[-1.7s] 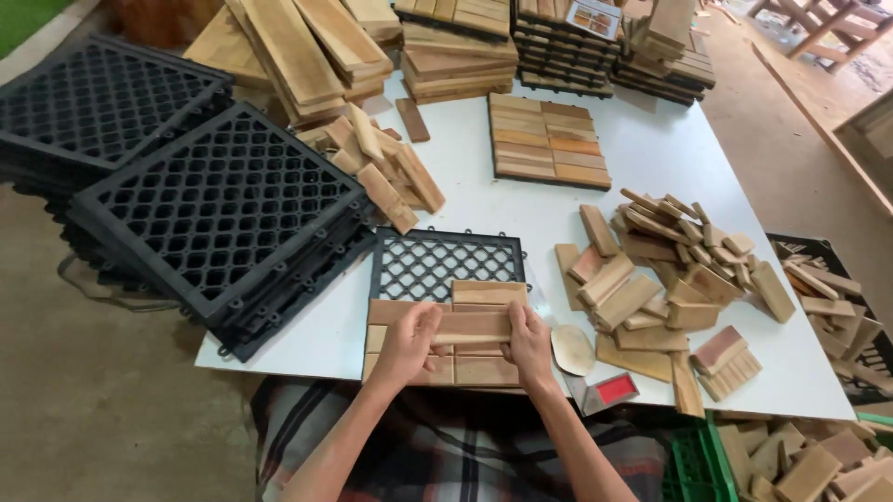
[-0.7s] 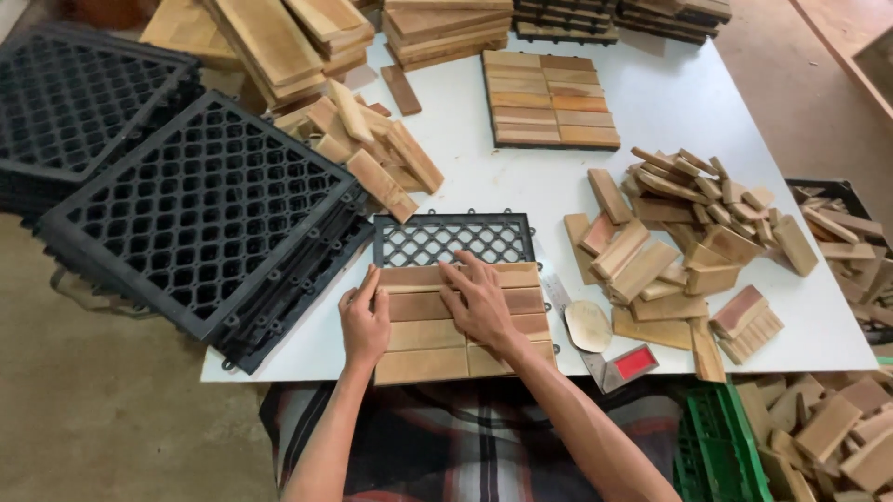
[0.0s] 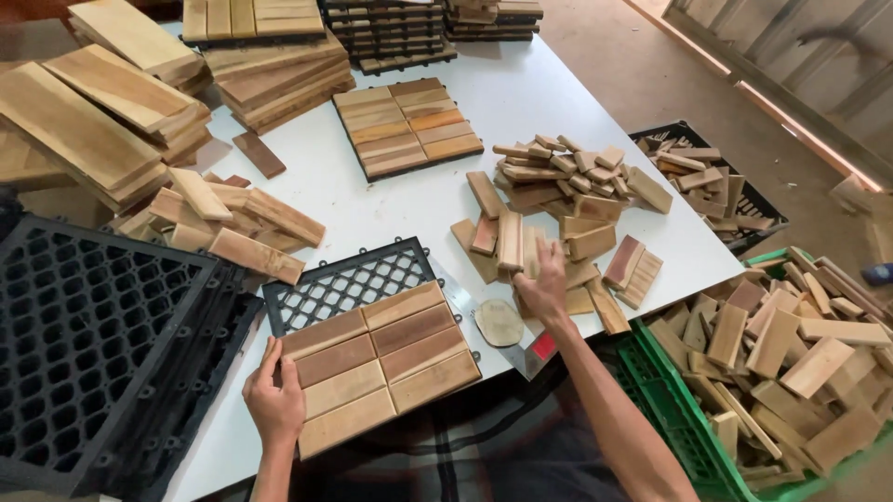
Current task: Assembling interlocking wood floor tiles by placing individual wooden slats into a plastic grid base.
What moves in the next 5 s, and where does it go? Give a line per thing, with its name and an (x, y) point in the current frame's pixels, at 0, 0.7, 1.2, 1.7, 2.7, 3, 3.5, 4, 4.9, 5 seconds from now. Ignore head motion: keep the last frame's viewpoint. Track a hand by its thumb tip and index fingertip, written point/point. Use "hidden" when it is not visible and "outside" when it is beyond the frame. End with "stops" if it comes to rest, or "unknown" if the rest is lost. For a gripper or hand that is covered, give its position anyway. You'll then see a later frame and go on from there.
olive-tan wooden slat: (532, 254) (371, 357) (322, 300) (318, 304) (318, 312) stops
pale grooved wooden slat: (509, 240) (509, 240) (509, 240) (509, 240) (469, 251) (357, 333) (340, 324) (323, 277) (318, 298) (318, 293)
left hand: (286, 361)/(279, 341) (329, 348)/(341, 353) (291, 313)/(280, 303) (288, 324)/(286, 316) (318, 326)/(308, 316) (325, 327)/(312, 316) (284, 342)/(311, 328) (293, 297)/(271, 282) (292, 323)/(281, 310) (293, 315)/(284, 305)
right hand: (520, 275)/(540, 232) (399, 374)/(396, 321) (361, 305)/(373, 272) (359, 301)/(367, 277) (472, 281)/(475, 248) (387, 359)/(368, 311) (375, 328)/(381, 282) (356, 287)/(371, 249) (353, 285)/(364, 282) (354, 281)/(363, 273)

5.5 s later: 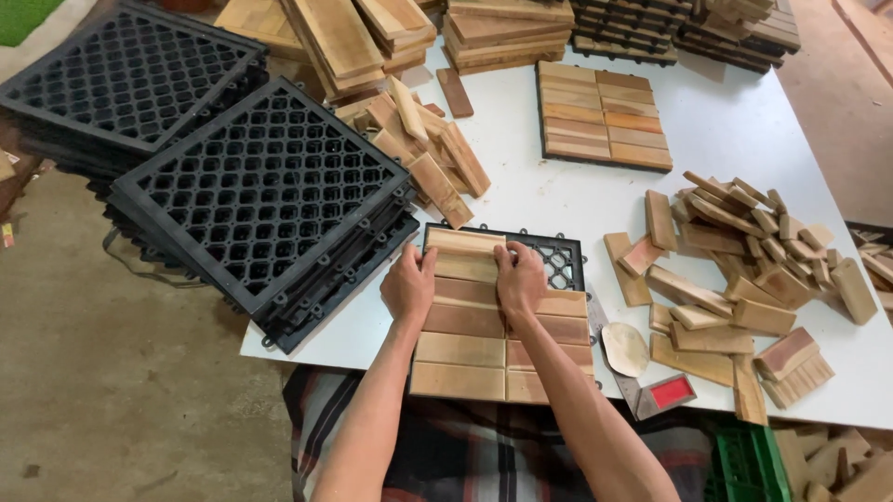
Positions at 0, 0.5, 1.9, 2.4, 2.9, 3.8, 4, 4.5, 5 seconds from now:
light beige wooden slat: (689, 290) (689, 290) (689, 290) (689, 290) (689, 290) (617, 300) (586, 351) (616, 405) (618, 398)
left hand: (435, 252)/(421, 268) (428, 257)/(424, 246) (419, 272)/(422, 270) (428, 274)/(421, 256) (435, 279)/(414, 263) (499, 303)/(497, 285) (591, 306)/(568, 284) (593, 368)/(593, 394) (576, 366)/(586, 381)
right hand: (498, 247)/(505, 247) (493, 253)/(504, 247) (492, 278)/(499, 275) (477, 272)/(495, 250) (542, 266)/(555, 242) (618, 285)/(605, 280) (572, 320)/(565, 349) (649, 387)/(634, 375) (685, 376)/(634, 373)

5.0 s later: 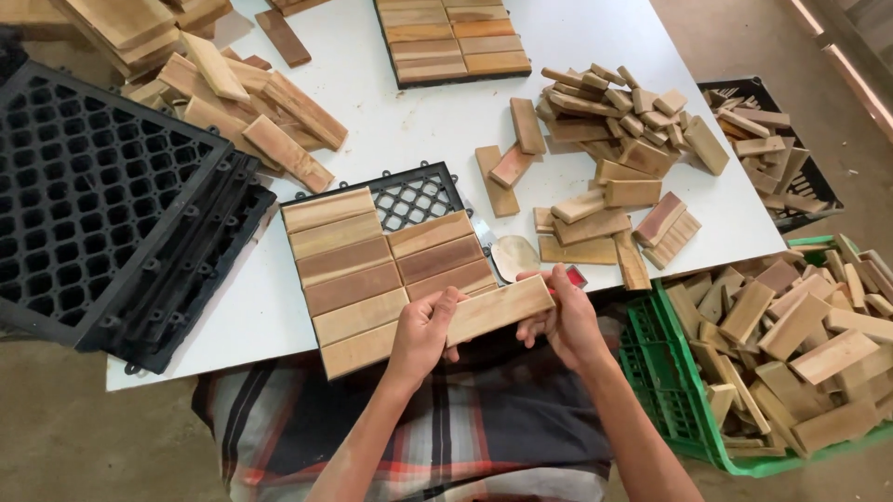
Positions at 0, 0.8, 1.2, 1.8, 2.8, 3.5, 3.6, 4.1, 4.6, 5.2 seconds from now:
light beige wooden slat: (498, 308) (481, 299) (457, 322) (449, 348) (467, 364) (443, 376) (434, 371) (421, 205) stops
left hand: (452, 291)/(469, 301) (421, 301)/(436, 293) (403, 290)/(418, 282) (440, 317)/(457, 306) (444, 326)/(492, 352) (428, 338)/(466, 366) (419, 327)/(458, 364) (404, 220)/(373, 200) (380, 226)/(382, 215) (406, 235)/(397, 210)
right hand: (560, 268)/(521, 280) (533, 301)/(515, 281) (488, 370)/(478, 323) (461, 358)/(455, 377) (484, 297)/(483, 321) (490, 293)/(479, 275) (453, 331)/(444, 307) (459, 198)/(466, 184) (449, 211)/(457, 192) (413, 246)/(417, 215)

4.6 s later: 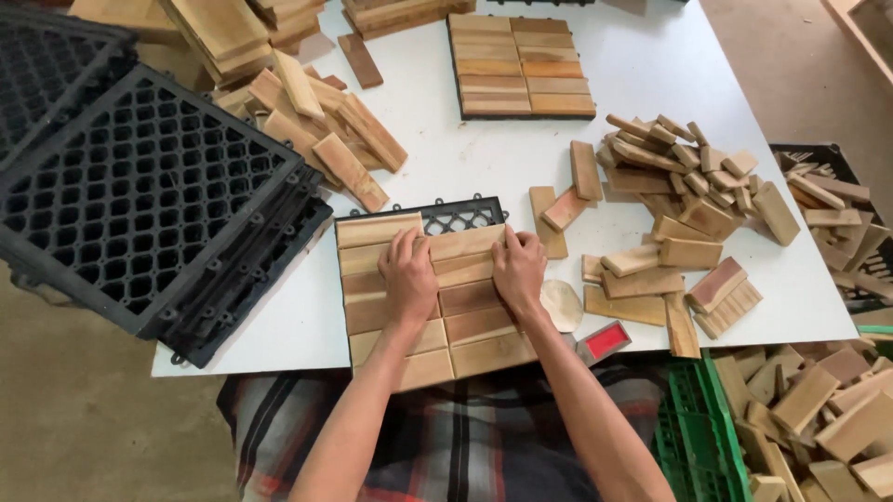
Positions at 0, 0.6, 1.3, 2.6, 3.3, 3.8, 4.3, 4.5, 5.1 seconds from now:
yellowish tan wooden slat: (547, 224) (547, 224) (547, 224) (547, 209) (533, 266) (471, 300) (467, 301) (475, 306) (501, 304)
reddish wooden slat: (565, 209) (565, 209) (565, 209) (567, 204) (570, 228) stops
left hand: (426, 252)/(429, 241) (450, 265)/(444, 238) (413, 254)/(418, 224) (451, 299)/(439, 259) (455, 300)/(438, 259) (469, 325)/(445, 278) (465, 327)/(441, 285) (476, 330)/(454, 289) (466, 250)/(473, 271)
right hand: (494, 245)/(505, 227) (456, 277)/(463, 246) (407, 306)/(430, 263) (552, 231)/(551, 206) (557, 255)/(546, 254) (496, 282)/(500, 278) (506, 317)/(522, 282) (506, 325)/(528, 277) (491, 316)/(500, 296)

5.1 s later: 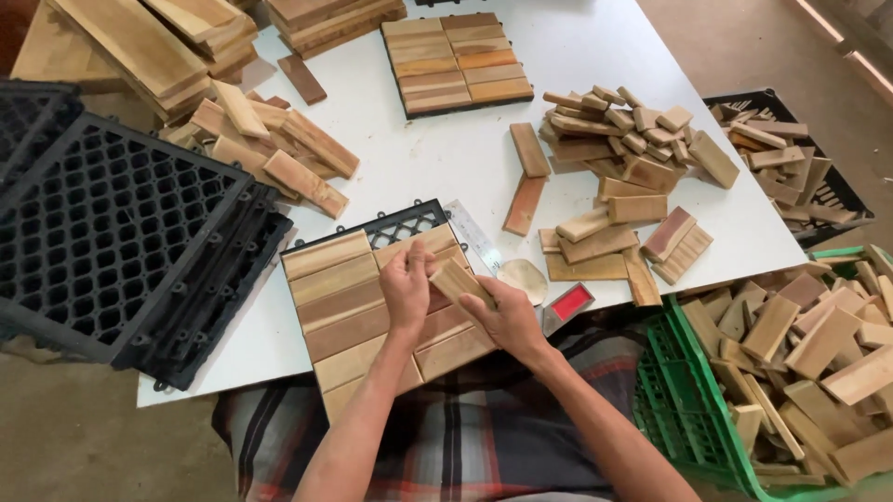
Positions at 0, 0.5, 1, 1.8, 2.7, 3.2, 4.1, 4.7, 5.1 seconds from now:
yellowish tan wooden slat: (462, 286) (462, 297) (465, 292) (386, 229) (367, 225) (379, 209) stops
metal try square with red handle: (557, 311) (557, 311) (557, 311) (557, 311) (557, 311) (557, 311) (572, 293) (637, 224) (625, 232)
pale rounded wooden piece: (522, 282) (522, 282) (522, 282) (522, 282) (522, 282) (522, 282) (524, 271) (629, 185) (616, 190)
left hand: (420, 241)/(433, 260) (416, 263)/(442, 273) (366, 271)/(397, 279) (389, 249)/(371, 235) (340, 269)/(356, 262) (366, 318)/(336, 288) (358, 315)/(333, 281) (362, 308)/(337, 276) (337, 342)/(305, 310)
right hand: (458, 300)/(465, 281) (519, 256)/(509, 243) (519, 258)/(508, 272) (448, 219)/(456, 206) (418, 249)/(426, 225) (505, 282)/(509, 256) (546, 298)/(539, 289) (617, 220)/(627, 208) (545, 283)/(563, 243)

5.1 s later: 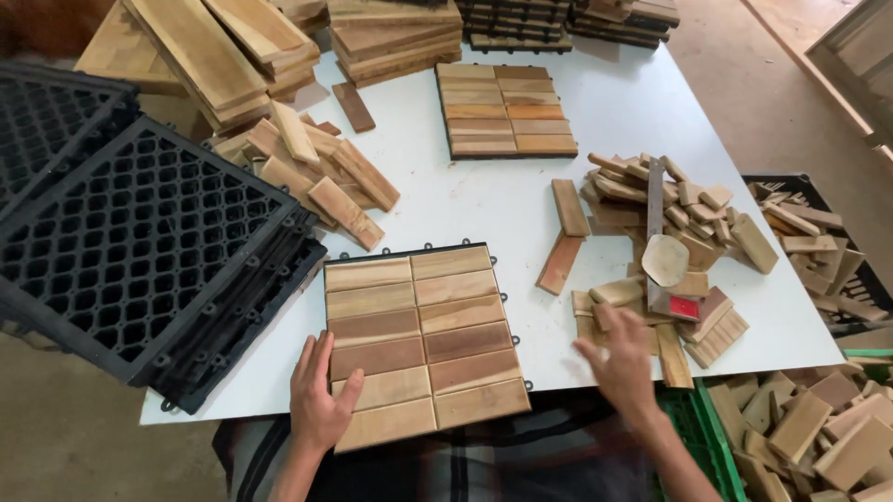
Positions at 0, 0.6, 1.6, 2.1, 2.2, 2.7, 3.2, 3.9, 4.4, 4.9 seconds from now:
brown and tan streaked wooden slat: (375, 326) (375, 326) (375, 326) (375, 326) (375, 326) (409, 283) (428, 277) (446, 271) (393, 267) (375, 273)
olive-tan wooden slat: (371, 300) (371, 300) (371, 300) (371, 300) (371, 300) (371, 300) (370, 282) (381, 261) (305, 299) (304, 298)
black plastic grid base with slats: (423, 339) (443, 299) (441, 308) stops
left hand: (359, 373)/(331, 334) (395, 331)/(358, 292) (390, 347)/(353, 304) (393, 334)/(354, 297) (392, 336)/(353, 297) (402, 280)/(411, 259) (388, 285)/(380, 255) (374, 258)/(371, 256) (316, 312)/(333, 310) (320, 312)/(336, 307)
right hand: (577, 342)/(600, 304) (498, 367)/(516, 313) (478, 375)/(496, 323) (412, 339)/(434, 294) (413, 338)/(435, 295) (426, 323)/(441, 282) (440, 291)/(431, 280) (452, 287)/(444, 280) (404, 281)/(403, 264) (388, 292)/(398, 276)

